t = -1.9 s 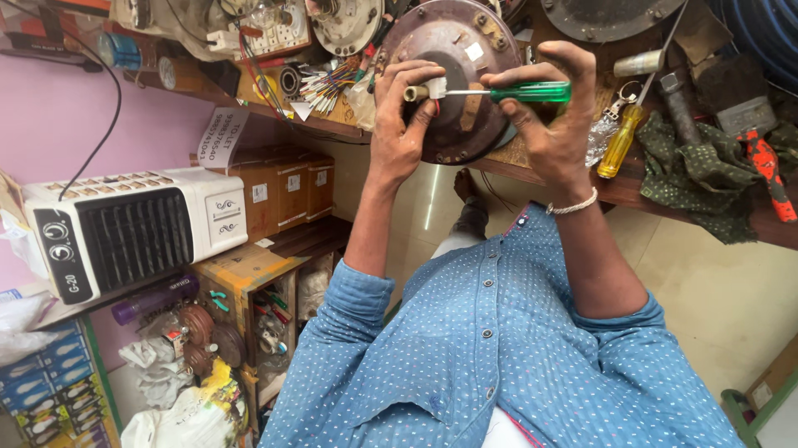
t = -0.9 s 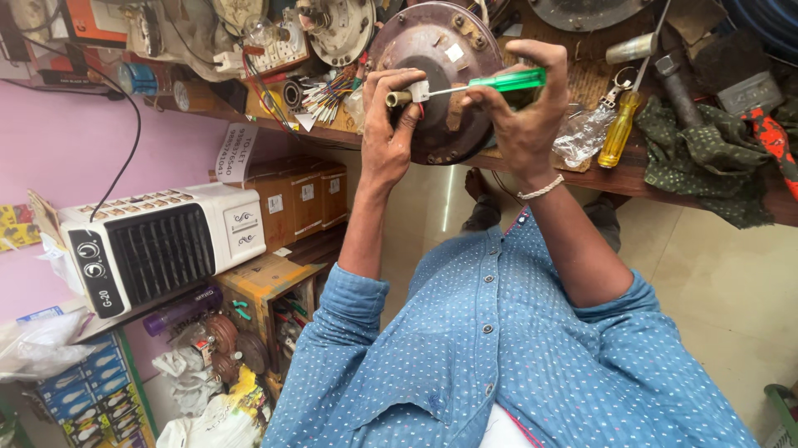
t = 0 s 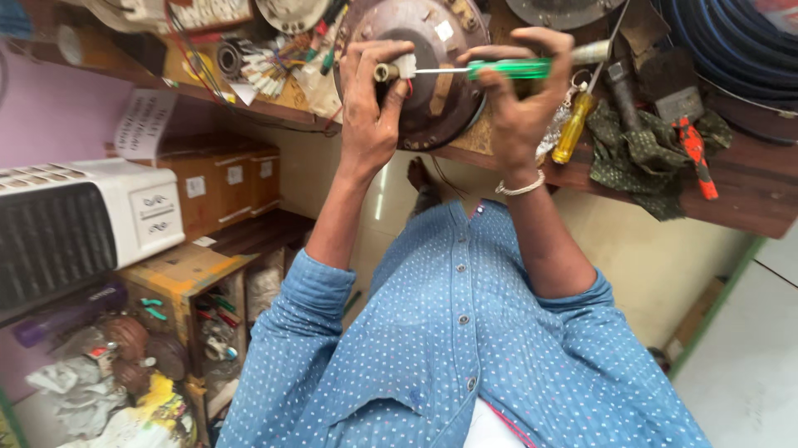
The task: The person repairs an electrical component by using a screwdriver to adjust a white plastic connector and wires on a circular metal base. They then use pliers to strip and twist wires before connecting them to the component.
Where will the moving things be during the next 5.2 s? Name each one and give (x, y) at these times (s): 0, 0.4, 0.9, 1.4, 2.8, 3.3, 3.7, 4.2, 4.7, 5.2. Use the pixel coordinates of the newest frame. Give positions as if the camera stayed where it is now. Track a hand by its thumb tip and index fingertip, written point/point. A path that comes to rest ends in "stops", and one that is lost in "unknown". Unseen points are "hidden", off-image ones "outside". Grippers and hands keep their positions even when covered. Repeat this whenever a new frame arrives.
green-handled screwdriver: (496, 70) (632, 78) (638, 66) hidden (434, 225) (565, 165) hidden hidden hidden hidden
cylindrical capacitor with wire leads: (591, 52) (591, 52) (603, 51) (482, 176) (369, 228) (359, 243) (305, 193) (199, 227) (169, 227) (163, 210)
pliers with green, yellow and red handles: (329, 47) (329, 47) (329, 47) (329, 47) (329, 47) (329, 47) (329, 47) (329, 47) (298, 3) (245, 101)
left hand: (406, 82)/(404, 48) (401, 179)/(369, 137) (378, 255)/(388, 266) (362, 208)/(369, 202) (306, 222)/(336, 194) (321, 203)/(334, 203) (310, 187)/(320, 189) (177, 189)/(190, 183) (143, 198)/(169, 197) (158, 189)/(168, 189)
right hand: (500, 62)/(541, 37) (613, 72)/(611, 55) (592, 60)/(601, 34) (489, 153)/(476, 146) (367, 237)/(368, 211) (534, 141)/(570, 107) (466, 150)/(471, 145) (292, 22)/(314, 0) outside (235, 155)/(238, 110)

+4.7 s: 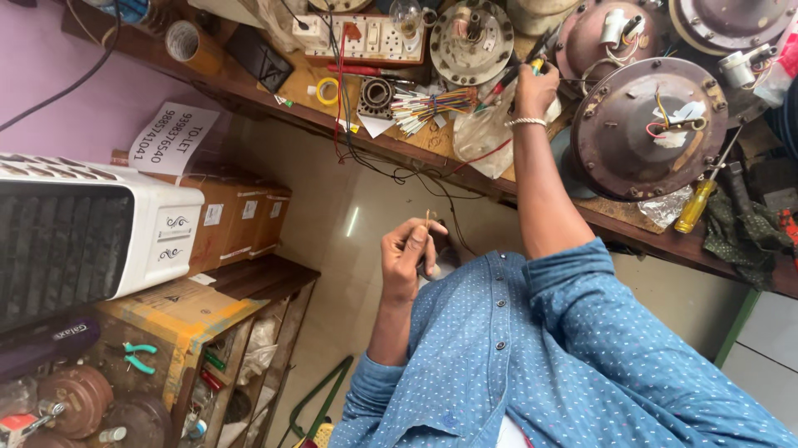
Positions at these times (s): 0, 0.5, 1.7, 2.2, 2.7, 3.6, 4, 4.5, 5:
cylindrical capacitor with wire leads: (430, 264) (458, 245) (779, 256) (758, 253) (785, 270) (788, 268) outside outside outside
pliers with green, yellow and red handles: (526, 70) (543, 149) (754, 271) (712, 265) (733, 272) (725, 259) outside (779, 257) (731, 264)
left hand: (421, 227)/(442, 230) (476, 221)/(485, 223) (793, 249)/(784, 251) (781, 261)/(765, 256) outside/(783, 267) outside/(790, 263) outside outside outside
right hand: (526, 48)/(548, 51) (557, 200)/(565, 157) outside/(793, 279) (766, 318)/(774, 261) (775, 327)/(775, 282) (758, 294)/(767, 273) outside outside (773, 305)/(789, 273)

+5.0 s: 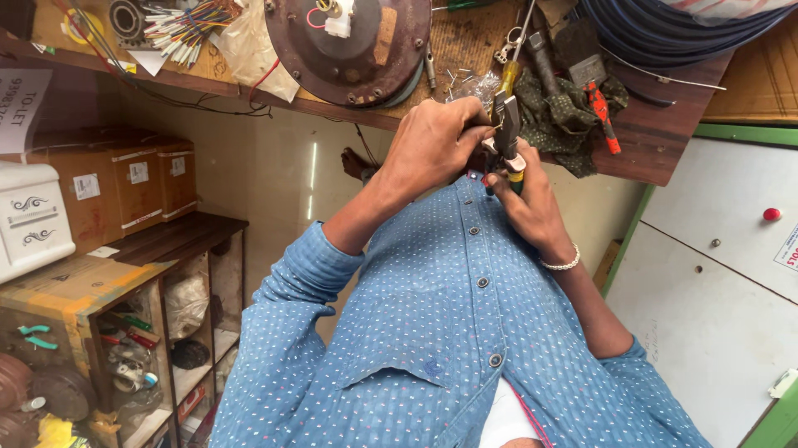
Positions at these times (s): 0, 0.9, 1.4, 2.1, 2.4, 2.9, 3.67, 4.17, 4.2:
cylindrical capacitor with wire leads: (476, 143) (404, 153) (394, 129) (449, 119) (443, 167) (446, 169) (474, 155) (464, 162) (463, 162)
pliers with green, yellow and red handles: (507, 139) (510, 143) (507, 145) (586, 118) (540, 120) (536, 123) (569, 129) (515, 134) (513, 134)
left hand: (489, 129)/(483, 123) (498, 131)/(489, 128) (498, 154)/(481, 127) (470, 107)/(453, 118) (460, 105)/(455, 121) (457, 110)/(451, 129) (498, 151)/(501, 143) (473, 131)/(477, 120) (472, 130)/(477, 119)
right hand: (491, 177)/(500, 138) (492, 176)/(500, 142) (493, 192)/(491, 157) (543, 145)/(562, 108) (490, 148)/(516, 119) (491, 148)/(513, 120) (517, 143)/(540, 123) (489, 164)/(493, 130) (487, 166)/(492, 130)

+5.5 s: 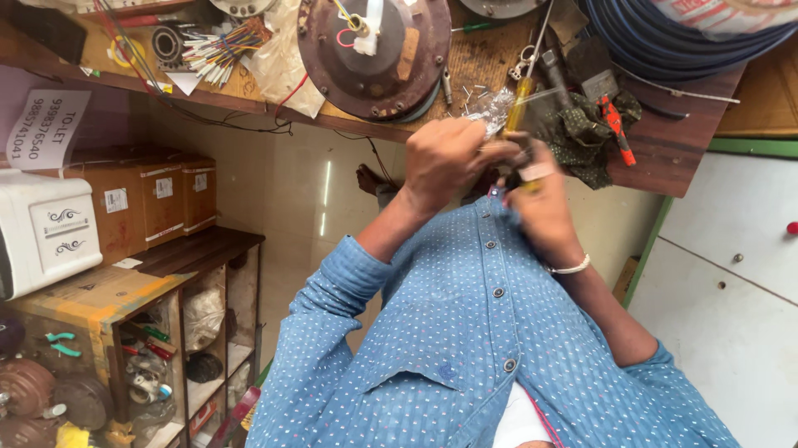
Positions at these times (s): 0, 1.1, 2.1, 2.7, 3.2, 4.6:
cylindrical capacitor with wire leads: (480, 159) (387, 165) (164, 212) (21, 139) outside (45, 123)
pliers with green, yellow and red handles: (524, 156) (486, 80) hidden hidden hidden hidden
left hand: (504, 145)/(469, 144) (360, 140)/(375, 130) (130, 211)/(156, 197) outside outside (17, 54)/(20, 47)
right hand: (530, 179)/(534, 132) (382, 168)/(382, 120) (160, 200)/(163, 199) (10, 145)/(14, 138) outside (47, 81)/(56, 82)

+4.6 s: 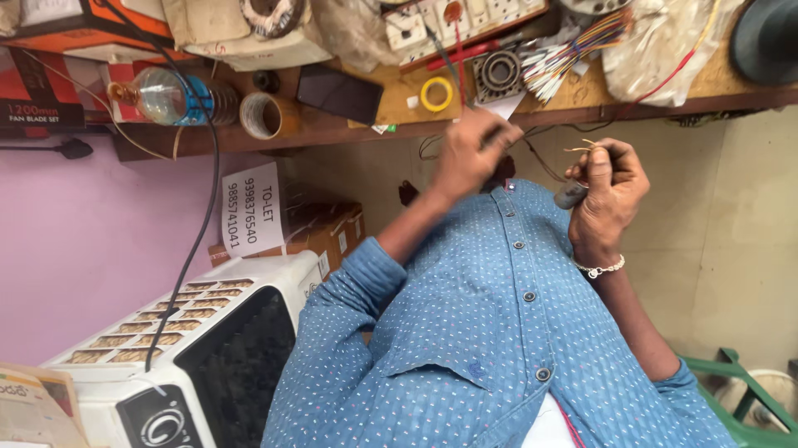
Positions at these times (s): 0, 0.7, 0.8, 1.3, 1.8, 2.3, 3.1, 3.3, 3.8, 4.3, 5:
cylindrical capacitor with wire leads: (571, 195) (613, 179) (611, 179) (607, 175) (606, 170) (627, 130) hidden hidden hidden hidden hidden
orange plug with red wire: (454, 12) (440, 0) (439, 0) (452, 32) (466, 65) (481, 102) (397, 202) stops
left hand: (511, 130)/(507, 123) (438, 1)/outside outside (432, 5)/outside (455, 31)/(469, 8) (468, 115)/(469, 96) (409, 200)/(398, 190) stops
right hand: (598, 149)/(594, 149) (648, 131)/(643, 134) (647, 130)/(642, 133) (642, 126)/(639, 128) (642, 126)/(643, 126) (628, 104)/(633, 108) unknown

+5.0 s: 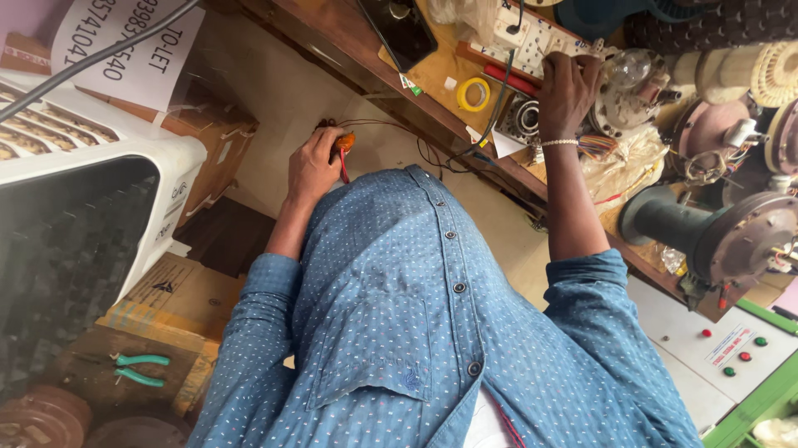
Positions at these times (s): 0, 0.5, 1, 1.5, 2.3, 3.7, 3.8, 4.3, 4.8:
right hand: (546, 59)/(550, 60) (539, 58)/(543, 60) (542, 56)/(543, 58) (538, 67)/(542, 61) (541, 60)/(545, 61) (539, 65)/(541, 59) (537, 64)/(541, 57) (536, 67)/(541, 64) (575, 86)/(575, 90)

